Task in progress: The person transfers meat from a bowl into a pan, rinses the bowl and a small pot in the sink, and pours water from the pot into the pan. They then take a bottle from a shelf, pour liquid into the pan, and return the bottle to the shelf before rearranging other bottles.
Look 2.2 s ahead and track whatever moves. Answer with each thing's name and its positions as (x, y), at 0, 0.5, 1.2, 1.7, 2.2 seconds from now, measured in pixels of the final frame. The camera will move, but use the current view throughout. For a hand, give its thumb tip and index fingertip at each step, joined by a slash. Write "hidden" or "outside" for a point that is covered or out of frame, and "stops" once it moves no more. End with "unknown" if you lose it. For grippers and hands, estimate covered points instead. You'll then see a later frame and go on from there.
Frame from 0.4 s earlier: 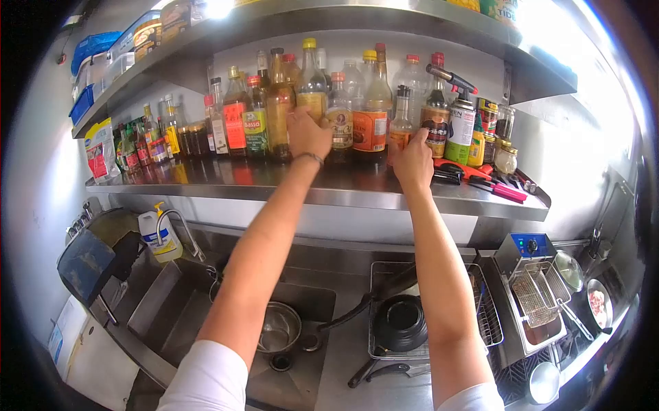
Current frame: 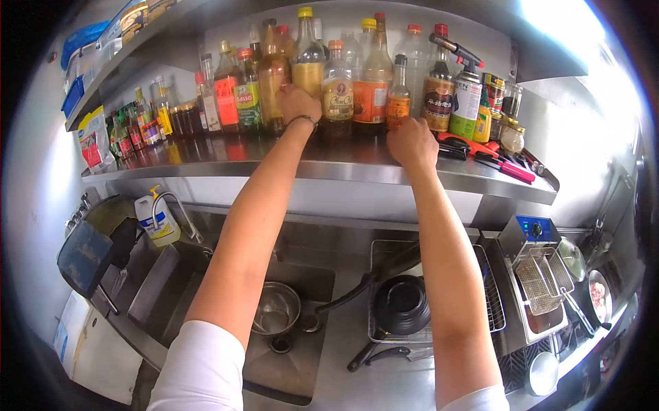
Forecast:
large fish sauce bottle with yellow cap: (308, 70) (315, 67) (345, 77) stops
clear bottle with orange cap and portrait label: (337, 95) (337, 95) (372, 97) (380, 99) (382, 99)
tall amber bottle with black cap: (273, 81) (273, 81) (273, 81) (287, 74) (331, 74)
left hand: (317, 94)/(289, 81) (327, 89)/(300, 91) (334, 96)/(331, 99) (305, 87)/(265, 88) (305, 83)/(270, 71)
right hand: (402, 128)/(407, 125) (395, 124)/(404, 122) (369, 118)/(403, 85) (372, 117)/(405, 89) (374, 117)/(406, 96)

